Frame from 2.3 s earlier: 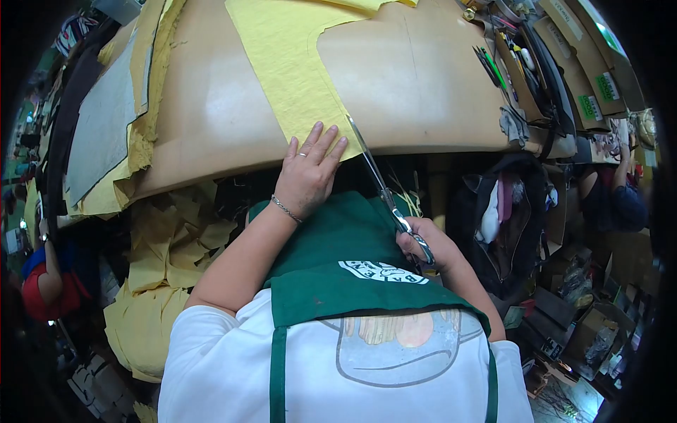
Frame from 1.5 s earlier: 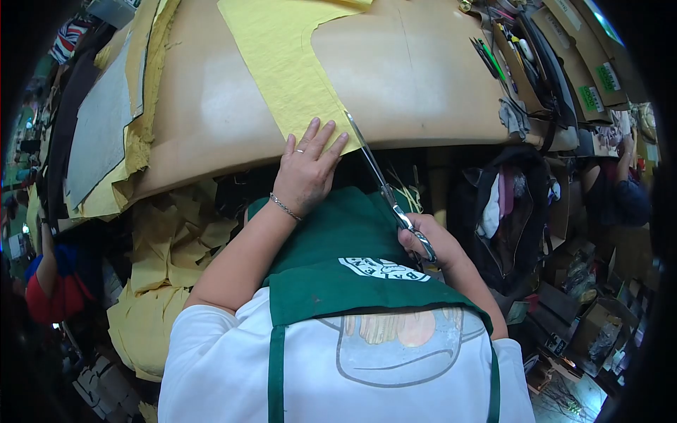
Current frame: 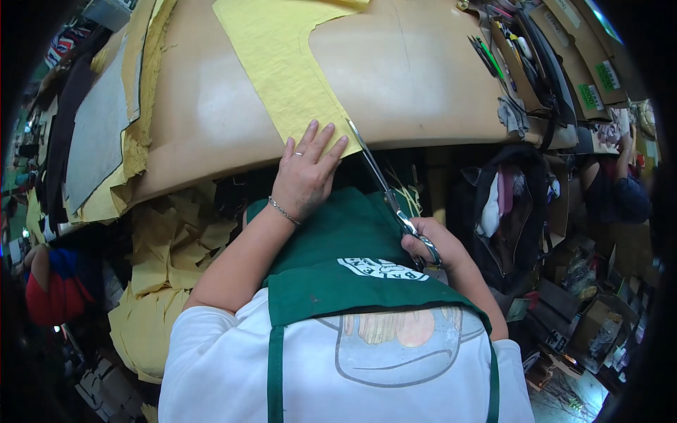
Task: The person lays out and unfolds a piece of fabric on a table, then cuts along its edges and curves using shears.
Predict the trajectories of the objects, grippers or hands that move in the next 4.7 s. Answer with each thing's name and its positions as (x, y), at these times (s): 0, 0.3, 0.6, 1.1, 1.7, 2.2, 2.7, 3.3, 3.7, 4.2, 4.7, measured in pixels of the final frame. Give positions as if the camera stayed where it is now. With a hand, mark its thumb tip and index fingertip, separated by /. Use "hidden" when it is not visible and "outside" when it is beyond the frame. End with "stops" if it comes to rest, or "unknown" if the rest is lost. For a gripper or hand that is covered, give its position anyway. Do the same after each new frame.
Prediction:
large metal shears: (391, 198) (389, 191) (389, 191) (391, 193) (393, 191) (388, 180) (386, 180) (389, 184) (383, 174) stops
left hand: (333, 163)/(346, 140) (339, 173)/(354, 152) (341, 178)/(358, 156) (343, 179)/(360, 157) (345, 183)/(362, 160) (347, 188)/(365, 165) unknown
right hand: (399, 242)/(406, 246) (400, 236)/(405, 241) (401, 236)/(405, 240) (400, 237)/(410, 244) (401, 237)/(412, 241) (397, 220)/(406, 231) (399, 219)/(404, 228) (396, 222)/(409, 233) (394, 209)/(401, 223) (388, 202)/(394, 216) (387, 205)/(398, 221)

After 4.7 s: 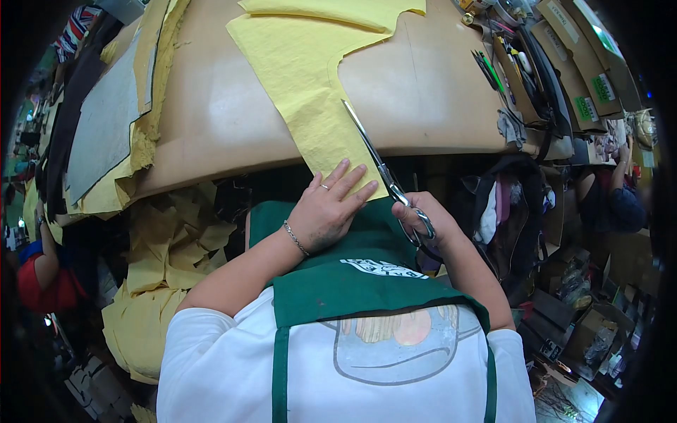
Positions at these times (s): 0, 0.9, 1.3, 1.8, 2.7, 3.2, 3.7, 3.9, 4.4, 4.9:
yellow fabric piece: (304, 57) (305, 60) (304, 62) (307, 64) (314, 71) (329, 76) (333, 74) (330, 71) (328, 73) (344, 77)
large metal shears: (386, 176) (379, 162) (380, 164) (380, 162) (389, 175) (404, 194) (404, 186) (399, 174) (392, 161) (405, 175)
left hand: (357, 206)/(375, 184) (360, 224)/(379, 202) (359, 225)/(380, 203) (363, 232)/(386, 211) (365, 244)/(395, 226) (376, 253)/(406, 234) (378, 256)/(410, 240) (377, 256)/(408, 238) (371, 255)/(402, 238) (370, 253)/(405, 232)
right hand: (394, 207)/(402, 224) (392, 191)/(399, 209) (388, 195)/(399, 211) (390, 192)/(395, 209) (388, 196)/(390, 212) (390, 211)/(397, 225) (403, 200)/(397, 219) (409, 186)/(393, 209) (404, 185)/(398, 204) (410, 205)/(409, 218)

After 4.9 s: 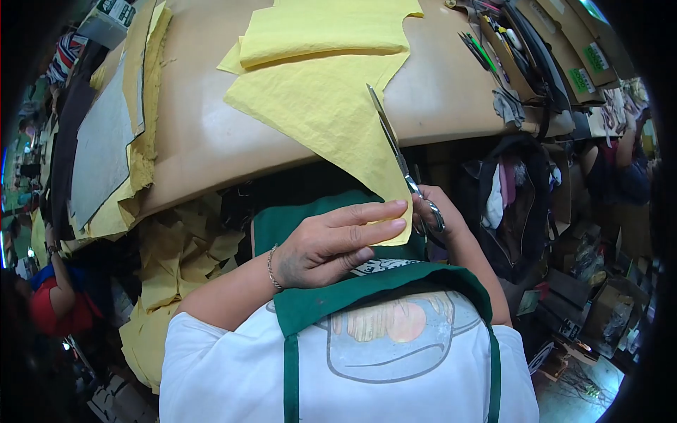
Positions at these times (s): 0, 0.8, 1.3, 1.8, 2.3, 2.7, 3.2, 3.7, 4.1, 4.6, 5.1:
yellow fabric piece: (323, 76) (367, 74) (351, 73) (357, 54) (358, 62) (351, 64) (264, 90) (270, 52) (307, 71) (271, 66) (263, 86)
large metal shears: (403, 167) (423, 182) (426, 181) (429, 180) (430, 179) (433, 179) (389, 177) (387, 178) (385, 179) stops
left hand: (370, 252)/(403, 227) (333, 146)/(362, 126) (282, 72)/(267, 62) outside/(283, 0) (291, 57)/(265, 29) (263, 71)/(254, 43) (192, 140)/(174, 116) (386, 17)/(398, 12) outside (335, 170)/(318, 146) (351, 159)/(340, 153)
right hand: (410, 197)/(413, 210) (414, 214)/(419, 225) (418, 215)/(425, 227) (421, 217)/(436, 226) (425, 218)/(440, 224) (426, 216)/(440, 222) (395, 219)/(413, 213) (393, 219)/(415, 219) (393, 218)/(412, 219) (393, 219)/(408, 227) (395, 216)/(407, 228)

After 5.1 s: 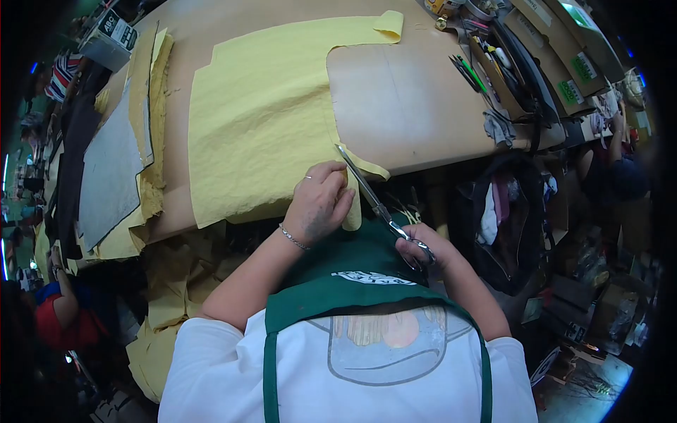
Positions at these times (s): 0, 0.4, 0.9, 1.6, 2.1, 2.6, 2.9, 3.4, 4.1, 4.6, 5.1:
yellow fabric piece: (267, 125) (269, 125) (268, 129) (272, 128) (286, 125) (292, 124) (292, 123) (291, 123) (288, 125) stops
large metal shears: (383, 213) (379, 199) (375, 199) (380, 202) (391, 205) (398, 207) (395, 208) (395, 208) (388, 192) (389, 195) (381, 178)
left hand: (350, 193)/(340, 187) (349, 194)/(343, 182) (348, 202)/(345, 186) (348, 199)/(346, 174) (358, 190)/(355, 187) (361, 186)/(358, 188) (361, 185)/(358, 186) (360, 187)/(357, 189) (355, 193)/(353, 198) (354, 193)/(351, 196) (356, 207)/(353, 209)
right hand: (392, 243)/(404, 252) (400, 225)/(406, 239) (395, 227)/(407, 237) (397, 229)/(404, 240) (398, 239)/(409, 246) (402, 243)/(414, 249) (396, 243)/(409, 250) (397, 241)/(407, 250) (390, 223)/(400, 235) (387, 226)/(401, 242) (385, 204)/(386, 223)

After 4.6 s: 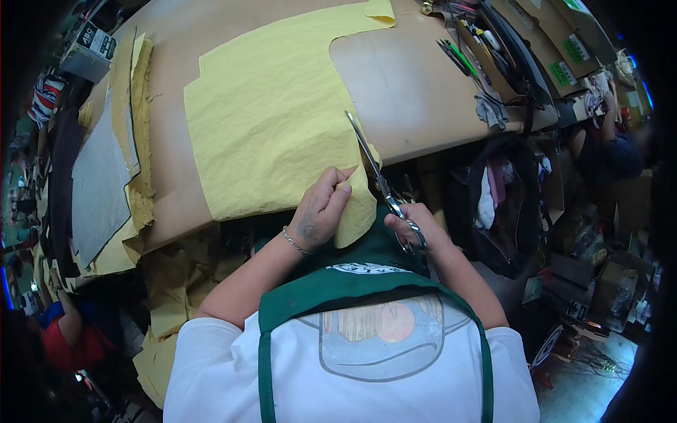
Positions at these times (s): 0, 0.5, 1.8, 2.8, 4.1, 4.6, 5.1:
large metal shears: (384, 186) (374, 169) (373, 164) (370, 153) (381, 183) (382, 187) (381, 191)
left hand: (347, 187)/(345, 190) (350, 201)/(348, 204) (348, 215)/(344, 219) (347, 228)/(345, 228) (325, 187)/(346, 156) (333, 195)/(358, 168) unknown
right hand: (384, 218)/(399, 233) (380, 196)/(382, 215) (371, 189)/(385, 210) (374, 174)/(388, 201) (387, 216)/(398, 229) (396, 218)/(398, 235) (394, 222)/(395, 237)

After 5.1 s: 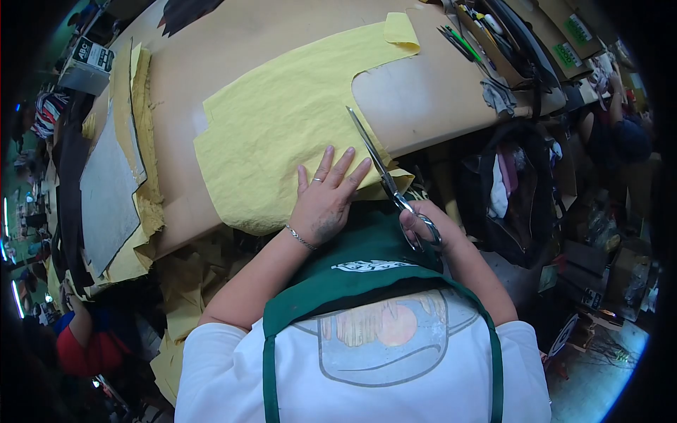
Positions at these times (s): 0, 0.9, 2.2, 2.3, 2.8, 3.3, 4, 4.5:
yellow fabric piece: hidden hidden hidden hidden (298, 147) (305, 148) (316, 149) (325, 151)
large metal shears: (390, 184) (393, 188) (391, 183) (391, 183) (395, 185) (399, 186) (408, 194) (413, 204)

